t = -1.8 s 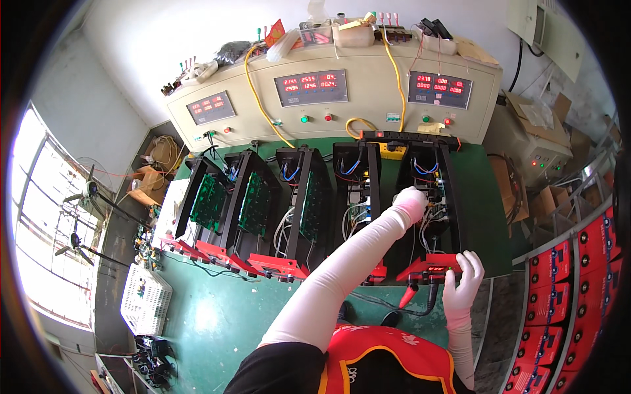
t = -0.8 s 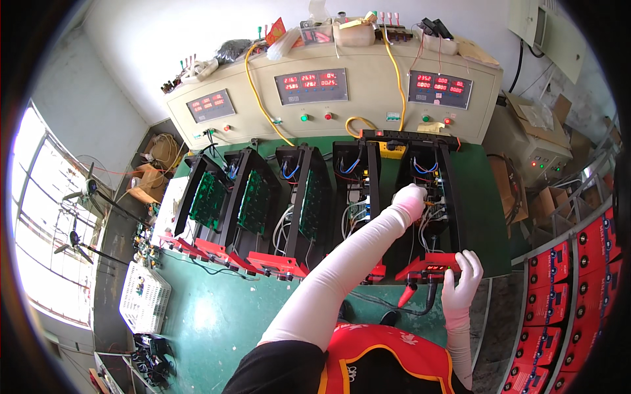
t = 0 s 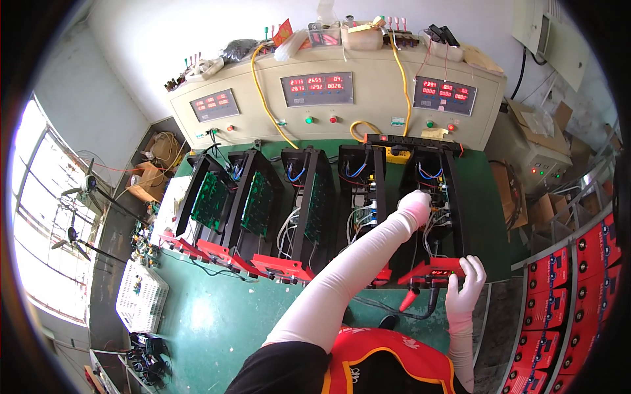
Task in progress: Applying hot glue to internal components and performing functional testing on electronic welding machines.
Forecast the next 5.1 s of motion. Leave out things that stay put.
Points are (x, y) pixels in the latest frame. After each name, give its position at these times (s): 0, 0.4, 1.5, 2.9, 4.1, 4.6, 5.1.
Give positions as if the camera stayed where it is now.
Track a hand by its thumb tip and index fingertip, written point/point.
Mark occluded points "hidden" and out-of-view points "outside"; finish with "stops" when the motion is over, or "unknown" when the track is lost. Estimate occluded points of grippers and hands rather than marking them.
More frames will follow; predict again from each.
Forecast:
right hand: (456, 277)/(464, 261) (459, 275)/(464, 262) (468, 271)/(469, 264) (325, 296)/(332, 277) (445, 185)/(442, 179) (446, 185)/(442, 181) unknown

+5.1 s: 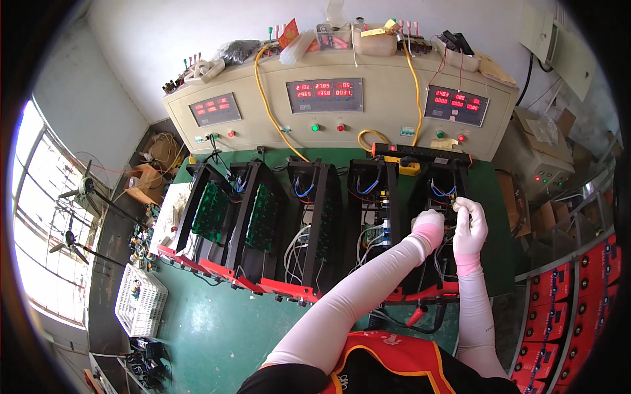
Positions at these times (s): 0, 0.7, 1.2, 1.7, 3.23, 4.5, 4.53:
small yellow screwdriver: (448, 228) (448, 227) (449, 228) (449, 228) (327, 260) (401, 311) (400, 311)
red cable plug: (415, 316) (415, 316) (415, 316) (415, 316) (415, 316) (409, 304) (408, 305)
left hand: (435, 231)/(436, 225) (439, 229)/(435, 225) (440, 228)/(436, 225) (438, 230)/(437, 225) (318, 268)/(318, 250) (413, 305)/(411, 301) (412, 305)/(411, 301)

